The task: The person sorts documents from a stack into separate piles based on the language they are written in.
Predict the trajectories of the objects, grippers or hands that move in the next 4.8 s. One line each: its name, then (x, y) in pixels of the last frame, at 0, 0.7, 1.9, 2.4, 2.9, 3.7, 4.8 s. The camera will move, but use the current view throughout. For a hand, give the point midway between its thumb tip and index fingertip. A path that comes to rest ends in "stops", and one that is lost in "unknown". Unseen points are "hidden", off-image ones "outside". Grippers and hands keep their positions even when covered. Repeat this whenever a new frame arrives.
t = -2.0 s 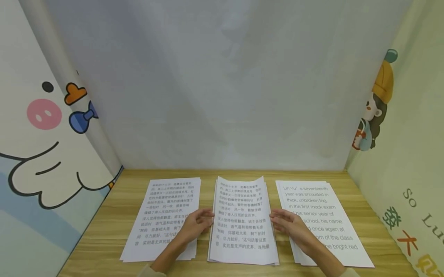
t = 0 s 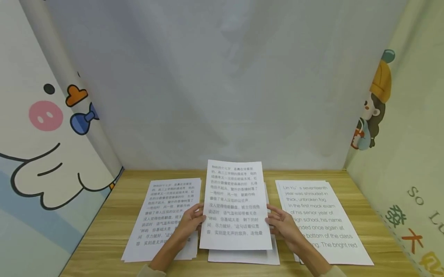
white sheet with Chinese text: (235, 202) (222, 198) (183, 200) (172, 207) (171, 214) stops
left hand: (204, 206) (192, 201) (152, 203) (143, 209) (143, 213) (136, 209) (197, 207)
right hand: (261, 207) (248, 203) (210, 204) (199, 210) (198, 218) (205, 218) (238, 212)

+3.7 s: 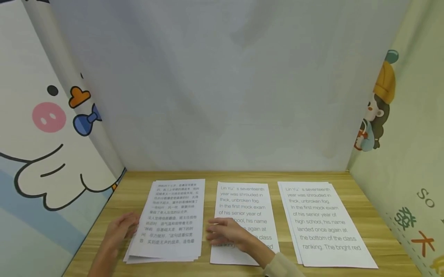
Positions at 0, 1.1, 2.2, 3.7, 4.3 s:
white sheet with English text: (244, 221) (244, 221) (243, 221) (252, 219) (266, 210)
left hand: (138, 210) (199, 209) (208, 213) (221, 217) (232, 213)
right hand: (207, 220) (240, 214) (271, 211) (266, 216) (283, 211)

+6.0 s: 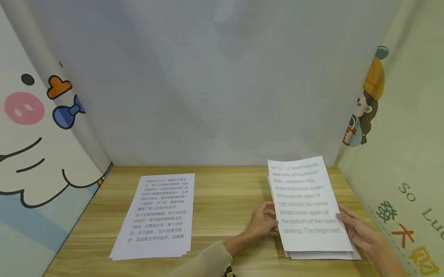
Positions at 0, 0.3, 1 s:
white sheet with English text: (305, 203) (310, 210) (310, 216)

